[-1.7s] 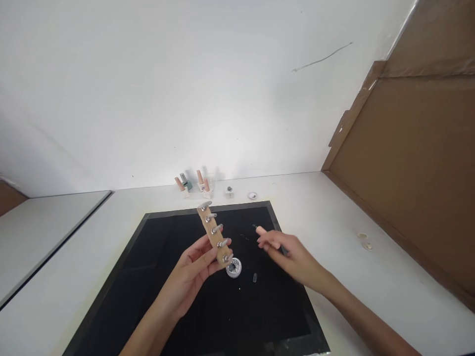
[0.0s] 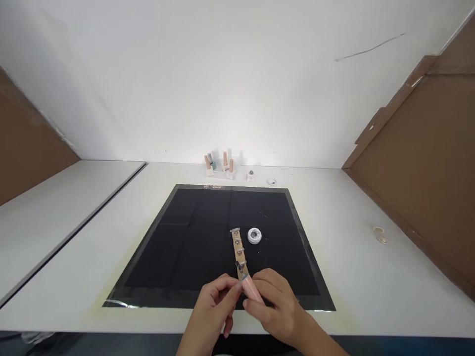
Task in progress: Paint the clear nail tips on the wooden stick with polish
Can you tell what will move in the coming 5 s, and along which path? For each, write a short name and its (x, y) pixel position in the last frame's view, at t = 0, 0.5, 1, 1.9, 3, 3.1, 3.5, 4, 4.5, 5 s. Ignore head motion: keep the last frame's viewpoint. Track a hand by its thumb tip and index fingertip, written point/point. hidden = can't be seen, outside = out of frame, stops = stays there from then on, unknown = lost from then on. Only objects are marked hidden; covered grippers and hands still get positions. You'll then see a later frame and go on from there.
polish brush with pink cap: (252, 291) (245, 299) (246, 297) (257, 269) (256, 268) (255, 268) (255, 267) (263, 260) (273, 273) (263, 275)
left hand: (247, 280)/(246, 302) (239, 286)/(239, 300) (240, 285)/(239, 299) (245, 271)/(241, 284) (246, 269)/(242, 284) (245, 269)/(242, 284) (247, 271)/(242, 285) (246, 272)/(242, 284) (241, 285)/(243, 280) (241, 280)/(246, 277)
right hand: (248, 295)/(243, 307) (244, 303)/(239, 322) (242, 300)/(241, 314) (256, 273)/(248, 278) (254, 271)/(246, 279) (254, 271)/(247, 279) (254, 271)/(247, 282) (257, 270)/(253, 267) (273, 274)/(265, 270) (261, 276)/(255, 274)

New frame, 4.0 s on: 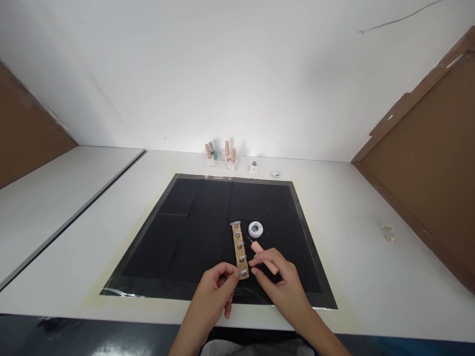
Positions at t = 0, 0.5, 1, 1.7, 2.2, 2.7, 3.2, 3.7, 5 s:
polish brush with pink cap: (263, 257) (274, 272) (264, 273) (270, 268) (268, 268) (265, 267) (274, 258) (263, 270) (265, 268)
left hand: (246, 268)/(241, 280) (240, 281)/(242, 276) (240, 276)/(245, 273) (238, 275)/(243, 273) (239, 276)/(244, 275) (239, 275)/(244, 274) (239, 276)/(244, 273) (233, 279)/(238, 276) (234, 278)/(237, 275)
right hand: (257, 267)/(253, 264) (275, 273)/(265, 269) (261, 274)/(255, 272) (268, 268)/(260, 269) (264, 268)/(257, 271) (263, 264)/(258, 271) (273, 254)/(266, 262) (259, 270)/(252, 272) (263, 267)/(257, 271)

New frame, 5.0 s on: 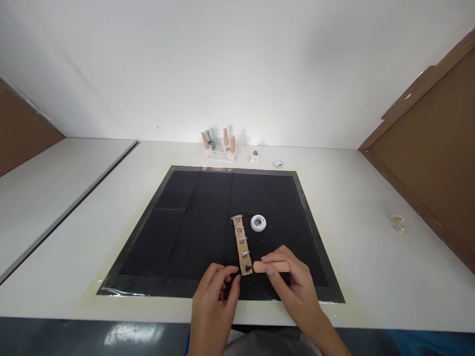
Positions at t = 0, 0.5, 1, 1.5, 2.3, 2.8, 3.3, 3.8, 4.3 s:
wooden stick with nail tip stands: (242, 244) (242, 244) (242, 244) (242, 244) (253, 246) (285, 252) (310, 244) (304, 269) (289, 265)
polish brush with pink cap: (270, 267) (273, 266) (300, 252) (278, 260) (293, 247) (361, 241) (381, 220) (329, 183) (274, 211)
clear nail tip: (248, 268) (248, 268) (248, 268) (248, 268) (270, 259) (324, 247) (353, 240) (343, 276) hidden
left hand: (236, 276)/(239, 272) (237, 276)/(241, 273) (229, 270)/(226, 255) (219, 231)/(216, 205) (228, 236)/(224, 211) (249, 262)/(246, 240) (307, 256)/(290, 243) (293, 277)/(280, 258) (285, 278)/(281, 259)
right hand: (267, 265)/(261, 271) (271, 264)/(264, 269) (298, 256)/(290, 243) (260, 280)/(258, 267) (278, 277)/(276, 273) (334, 267)/(360, 269) (359, 252)/(378, 243) (346, 180)/(311, 185) (274, 210)/(266, 217)

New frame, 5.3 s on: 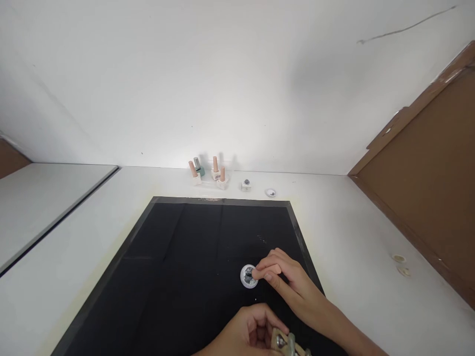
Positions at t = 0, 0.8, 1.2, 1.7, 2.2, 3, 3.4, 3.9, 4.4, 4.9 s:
wooden stick with nail tip stands: (291, 346) (299, 355) (296, 352) outside outside outside outside outside outside outside
polish brush with pink cap: (265, 272) (267, 271) (298, 247) (318, 286) (313, 294) (309, 287) (309, 286) (306, 285) (305, 289) (305, 293)
left hand: outside/(285, 336) outside/(286, 336) (287, 336)/(286, 329) (288, 331)/(285, 323) (288, 326)/(288, 325) (293, 325)/(287, 323) (291, 323)/(287, 324) (293, 323)/(288, 324) (282, 315)/(285, 321) (280, 312)/(284, 317)
right hand: (263, 270)/(256, 277) (267, 266)/(257, 281) (308, 239)/(291, 233) (310, 276)/(320, 287) (308, 296)/(311, 294) (297, 284)/(308, 291) (296, 282)/(308, 291) (294, 279)/(307, 288) (292, 288)/(308, 301) (292, 292)/(307, 303)

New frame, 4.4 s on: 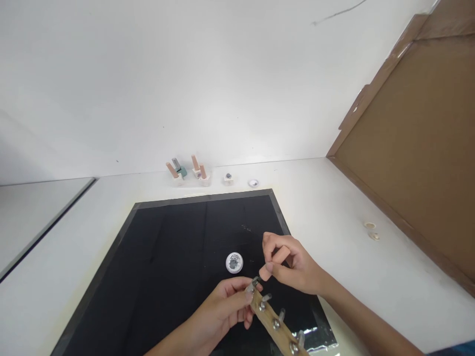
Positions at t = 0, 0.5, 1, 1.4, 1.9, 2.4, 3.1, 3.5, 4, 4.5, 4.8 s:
clear nail tip: (301, 339) (308, 347) outside (314, 355) (309, 350) (304, 345) (313, 346) (312, 347) (312, 349) stops
left hand: (258, 290)/(263, 296) (256, 288)/(262, 293) (255, 287)/(262, 289) (254, 288)/(260, 289) (256, 288)/(261, 289) (263, 297)/(263, 304) (266, 303)/(261, 301) stops
right hand: (262, 265)/(276, 273) (261, 267)/(273, 275) (268, 264)/(278, 271) (268, 260)/(280, 268) (266, 261)/(274, 266) (267, 265)/(279, 272) (270, 265)/(276, 266) (264, 264)/(270, 265) (262, 264)/(269, 265) (262, 264)/(268, 264) (261, 269)/(268, 268)

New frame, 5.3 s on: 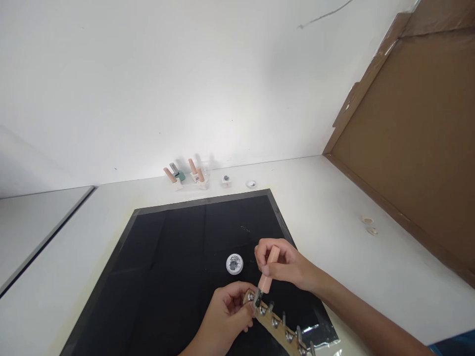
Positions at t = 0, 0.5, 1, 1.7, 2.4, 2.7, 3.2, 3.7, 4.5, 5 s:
polish brush with pink cap: (269, 270) (266, 266) (269, 255) (270, 249) (275, 270) (269, 274) (268, 271) (267, 266) stops
right hand: (259, 272)/(266, 269) (260, 267)/(264, 266) (271, 249)/(264, 253) (277, 237)/(260, 246) (259, 263)/(270, 280) (255, 271)/(266, 284) (253, 265)/(262, 278) (251, 256)/(262, 270) (256, 259)/(261, 272) (250, 255)/(260, 266)

